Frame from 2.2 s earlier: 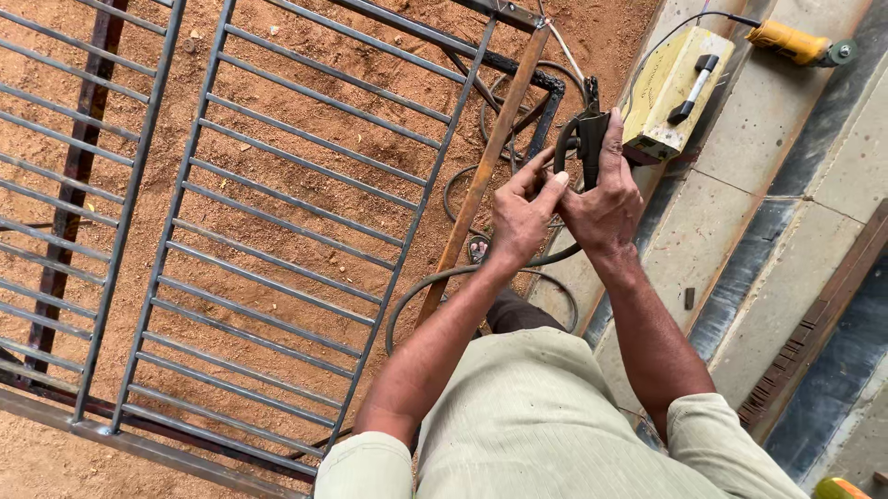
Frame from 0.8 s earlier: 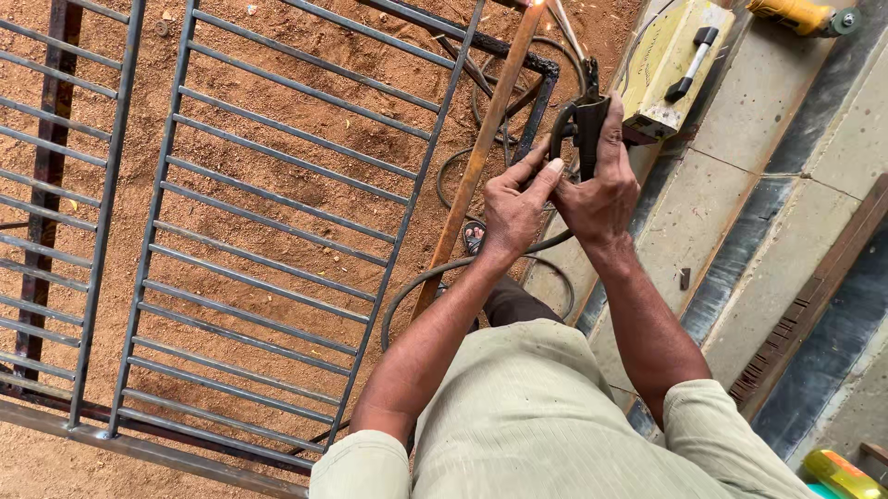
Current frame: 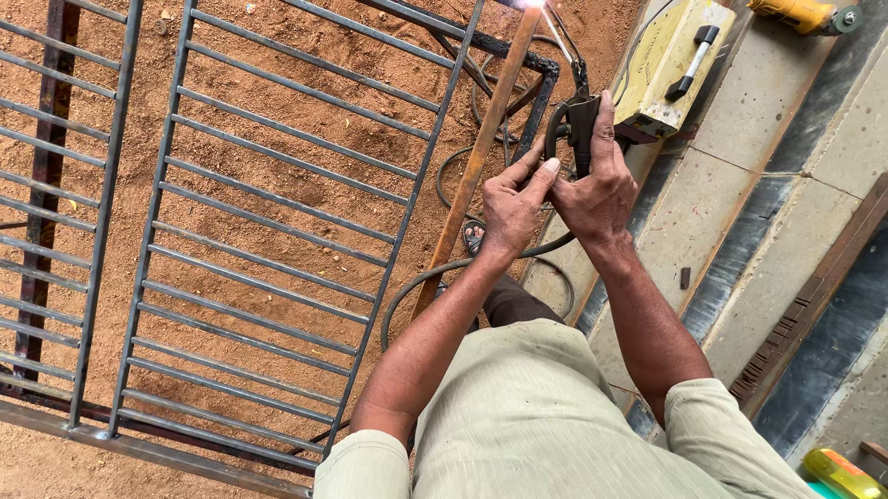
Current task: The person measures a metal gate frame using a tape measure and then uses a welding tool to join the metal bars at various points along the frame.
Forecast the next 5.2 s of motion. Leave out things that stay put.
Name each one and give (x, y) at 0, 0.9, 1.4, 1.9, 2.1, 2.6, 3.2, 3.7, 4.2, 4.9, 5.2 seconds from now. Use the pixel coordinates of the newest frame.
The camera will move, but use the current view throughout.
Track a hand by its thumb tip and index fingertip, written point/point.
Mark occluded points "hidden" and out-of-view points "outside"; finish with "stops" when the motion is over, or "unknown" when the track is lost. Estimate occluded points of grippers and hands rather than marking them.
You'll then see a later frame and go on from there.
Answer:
black welding electrode holder with rod and cable: (581, 122) (583, 123) (582, 123) (581, 125) (579, 125) (578, 127) (578, 122) (579, 124) (569, 131) (528, 139) (526, 141)
left hand: (552, 164)/(547, 137) (553, 164)/(546, 136) (553, 165)/(546, 137) (552, 168)/(545, 140) (552, 167)/(545, 139) (550, 168)/(544, 141) (551, 167)/(544, 139) (551, 167)/(545, 140) (542, 175)/(533, 145) (513, 185)/(504, 159) (513, 187)/(504, 161)
right hand: (549, 161)/(615, 94) (546, 161)/(614, 92) (546, 162)/(614, 92) (547, 161)/(611, 93) (544, 161)/(612, 94) (543, 163)/(609, 94) (540, 163)/(611, 95) (545, 160)/(610, 93) (534, 163)/(597, 100) (505, 179)/(545, 106) (506, 182)/(543, 107)

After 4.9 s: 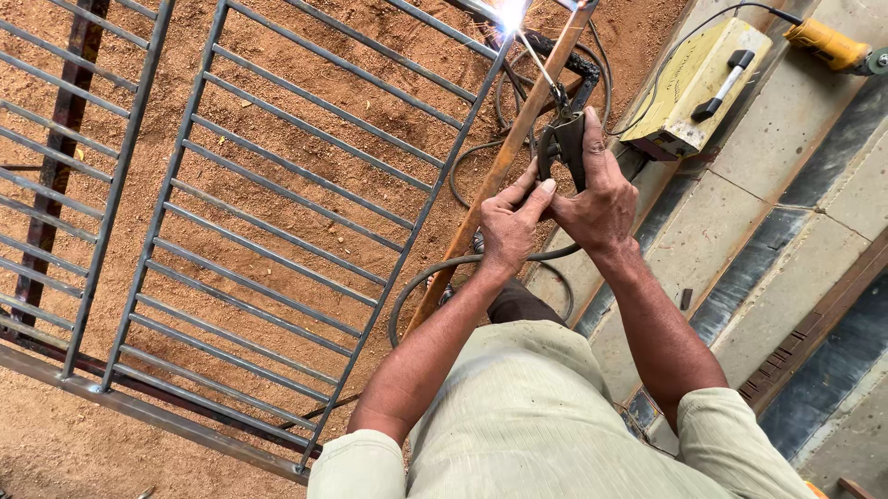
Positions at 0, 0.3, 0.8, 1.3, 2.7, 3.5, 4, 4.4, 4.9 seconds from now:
black welding electrode holder with rod and cable: (570, 140) (568, 141) (567, 143) (567, 145) (556, 170) (555, 178) (539, 210) stops
left hand: (548, 185)/(541, 158) (548, 187)/(541, 160) (547, 188)/(541, 161) (547, 187)/(541, 161) (538, 213)/(533, 188) (538, 223)/(532, 197) (527, 256)/(522, 229) stops
right hand: (541, 178)/(596, 108) (541, 181)/(593, 109) (543, 183)/(593, 111) (542, 184)/(593, 112) (530, 210)/(577, 139) (531, 217)/(577, 147) (520, 252)/(556, 182) stops

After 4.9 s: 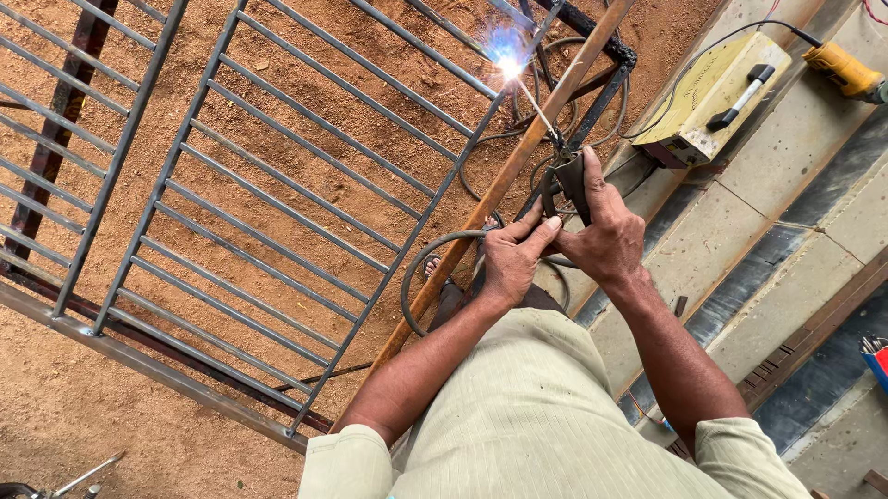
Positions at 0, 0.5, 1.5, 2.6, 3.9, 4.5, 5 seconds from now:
black welding electrode holder with rod and cable: (570, 177) (568, 178) (553, 201) (551, 203) (749, 183) outside outside
left hand: (553, 223)/(550, 197) (552, 223)/(549, 198) (540, 247)/(536, 224) (536, 246)/(533, 224) (555, 310)/(547, 262) (446, 281)/(446, 265) (363, 199)/(356, 173)
right hand: (545, 217)/(592, 147) (544, 218)/(591, 146) (531, 242)/(572, 173) (532, 244)/(568, 173) (783, 212)/(725, 195) (831, 15)/(748, 46) outside

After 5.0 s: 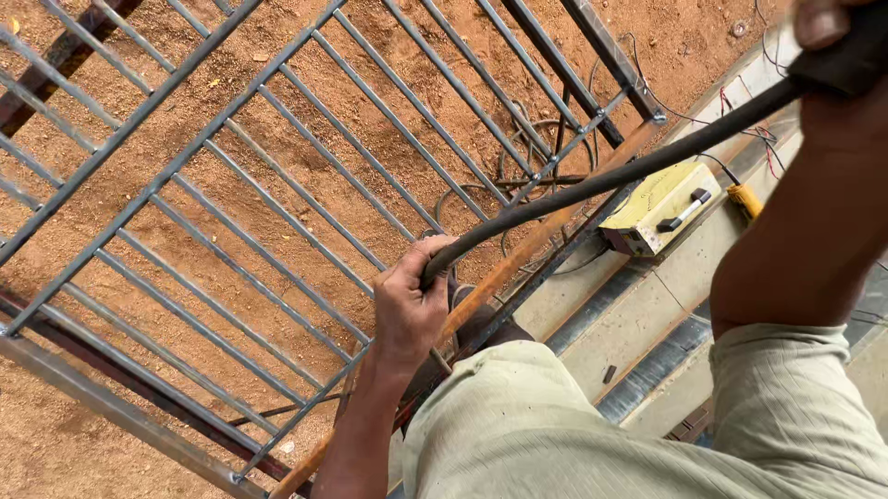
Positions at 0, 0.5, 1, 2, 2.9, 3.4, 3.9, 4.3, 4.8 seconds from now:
black welding electrode holder with rod and cable: (849, 55) (673, 207) (640, 222) (637, 205) (639, 202) (634, 214) (632, 204) (633, 202) (638, 209)
left hand: (448, 262)/(453, 239) (539, 241)/(515, 199) (645, 232)/(628, 207) (639, 217)/(623, 193) (637, 209)/(622, 187) (631, 219)/(617, 198) (625, 212)/(612, 192) (626, 209)/(612, 190) (629, 216)/(618, 195)
right hand: (862, 10)/(805, 41) (687, 190)/(690, 191) (634, 217)/(628, 208) (621, 195)/(622, 192) (624, 191)/(627, 192) (614, 203)/(626, 205) (616, 194)/(621, 195) (621, 192)/(624, 192) (620, 196)/(630, 198)

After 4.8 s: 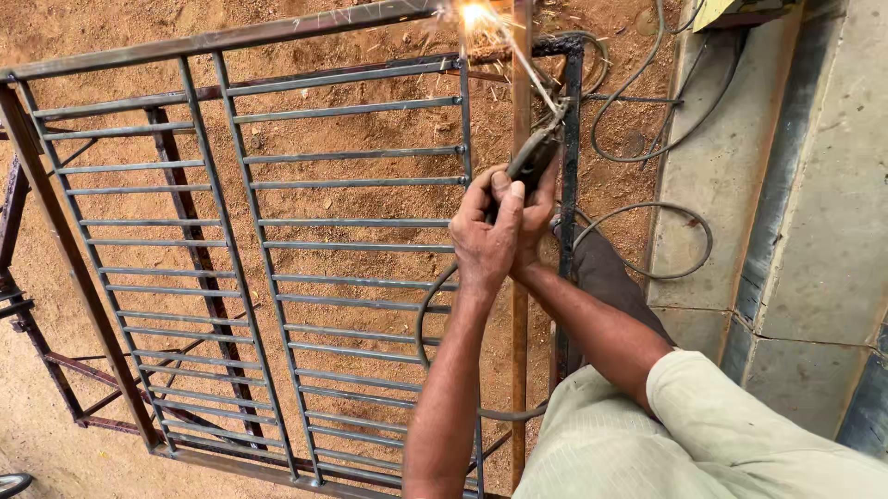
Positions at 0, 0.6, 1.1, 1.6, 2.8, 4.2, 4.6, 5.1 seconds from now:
black welding electrode holder with rod and cable: (537, 157) (530, 154) (531, 148) (531, 145) (537, 144) (570, 203) (505, 213) (108, 164)
left hand: (515, 190)/(500, 168) (509, 185)/(500, 167) (509, 181)/(500, 162) (511, 180)/(500, 161) (517, 179)/(505, 159) (547, 253)/(531, 221) (503, 314)/(484, 253) (245, 316)/(253, 246)
right hand: (499, 172)/(534, 139) (492, 176)/(557, 131) (492, 169)/(555, 125) (493, 168)/(552, 124) (499, 168)/(556, 124) (536, 240)/(584, 166) (492, 266)/(522, 147) (231, 223)/(73, 124)

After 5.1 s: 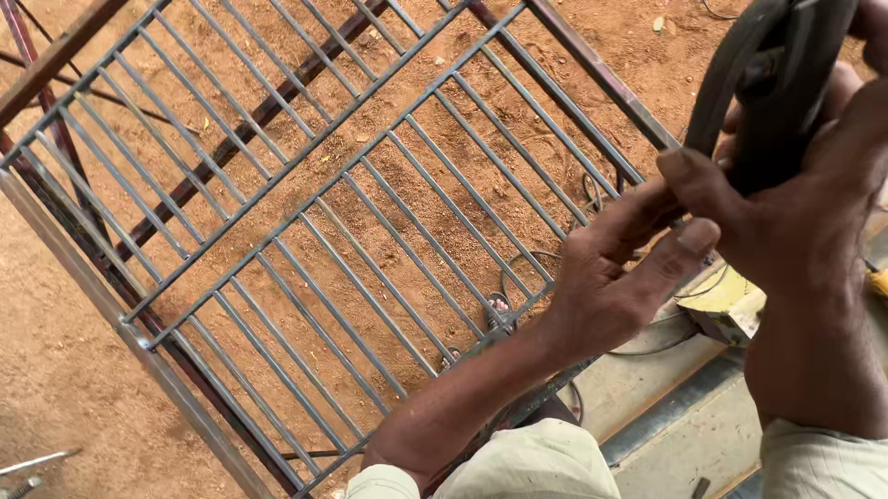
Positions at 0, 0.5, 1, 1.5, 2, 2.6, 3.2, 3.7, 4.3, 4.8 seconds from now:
black welding electrode holder with rod and cable: (784, 90) (570, 72) (612, 21) (587, 45) (567, 63) (562, 78) (563, 76) (566, 73) (589, 46) (574, 67)
left hand: (695, 241)/(688, 197) (546, 136)/(529, 118) (596, 75)/(577, 55) outside (567, 103)/(576, 101) (570, 107)/(580, 110) (570, 105)/(580, 107) (571, 101)/(582, 104) (576, 91)/(581, 92) (575, 102)/(583, 104)
right hand: (685, 169)/(813, 58) (527, 101)/(591, 53) (572, 47)/outside outside (583, 94)/(574, 39) (575, 92)/(561, 55) (574, 89)/(561, 53) (575, 86)/(566, 52) (594, 61)/(594, 22) (583, 82)/(575, 46)

